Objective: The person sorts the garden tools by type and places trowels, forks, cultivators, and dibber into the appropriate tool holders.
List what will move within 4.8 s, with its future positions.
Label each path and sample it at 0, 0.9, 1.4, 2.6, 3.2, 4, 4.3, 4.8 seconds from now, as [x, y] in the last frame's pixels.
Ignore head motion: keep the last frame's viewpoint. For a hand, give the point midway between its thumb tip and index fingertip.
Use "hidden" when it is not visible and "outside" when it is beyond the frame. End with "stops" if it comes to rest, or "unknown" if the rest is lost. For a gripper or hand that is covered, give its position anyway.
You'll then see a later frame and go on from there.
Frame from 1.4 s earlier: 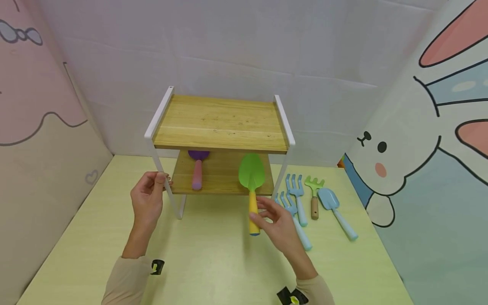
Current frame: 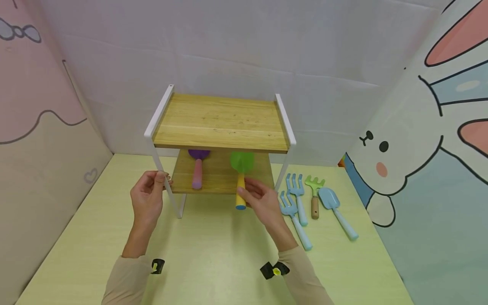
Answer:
green trowel with yellow handle: [241, 179] [233, 172] [230, 170] [227, 167] stops
right hand: [240, 184] [231, 176] [228, 174] [224, 171] stops

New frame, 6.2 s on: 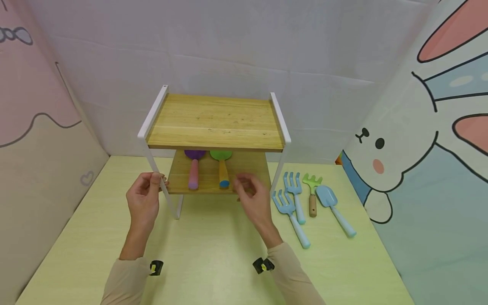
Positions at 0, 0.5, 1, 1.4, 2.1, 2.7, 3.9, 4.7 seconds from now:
right hand: [234, 181] [238, 187] [244, 194] [253, 199] [265, 205] [274, 207] [296, 211] [316, 212]

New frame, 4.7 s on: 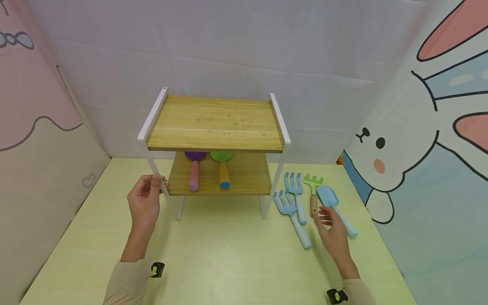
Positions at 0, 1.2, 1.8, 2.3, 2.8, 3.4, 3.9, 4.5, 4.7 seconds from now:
light blue trowel: [335, 210] [336, 211] [337, 210] [337, 209] [337, 211] [335, 214] [331, 216] [326, 217] [324, 217]
right hand: [317, 213] [338, 216] [344, 217] [342, 220] [337, 221] [333, 221] [329, 222] [324, 225] [322, 225]

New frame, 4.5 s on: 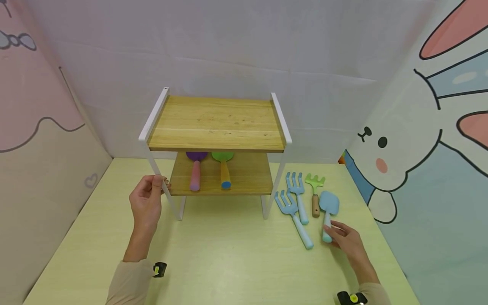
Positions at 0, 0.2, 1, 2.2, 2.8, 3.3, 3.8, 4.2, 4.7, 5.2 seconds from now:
light blue trowel: [328, 217] [326, 217] [322, 215] [314, 211] [306, 212] [295, 212] [287, 213] [276, 212] [267, 208] [260, 200]
right hand: [326, 225] [324, 225] [319, 225] [311, 226] [304, 228] [294, 229] [286, 229] [277, 228] [268, 226] [261, 219]

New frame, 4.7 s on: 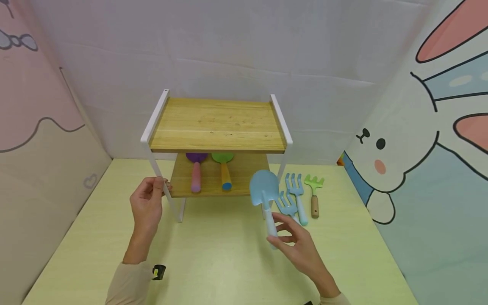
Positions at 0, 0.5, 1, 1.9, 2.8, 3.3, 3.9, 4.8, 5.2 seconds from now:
light blue trowel: [268, 209] [261, 201] [256, 191] [255, 184] [252, 179] [247, 175] [245, 172] [247, 166] [248, 166]
right hand: [269, 227] [262, 220] [257, 207] [253, 196] [249, 187] [249, 181] [245, 177] [246, 170] [248, 170]

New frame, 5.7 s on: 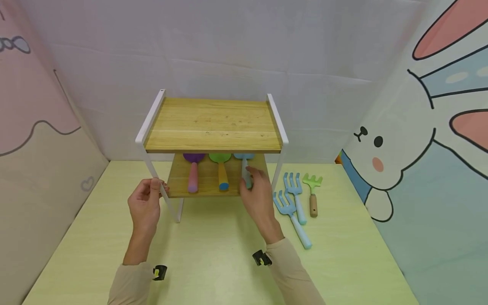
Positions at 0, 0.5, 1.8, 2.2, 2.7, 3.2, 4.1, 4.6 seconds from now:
right hand: [242, 173] [240, 180] [247, 199] [255, 204] [270, 211] [280, 215] [292, 219] [295, 223]

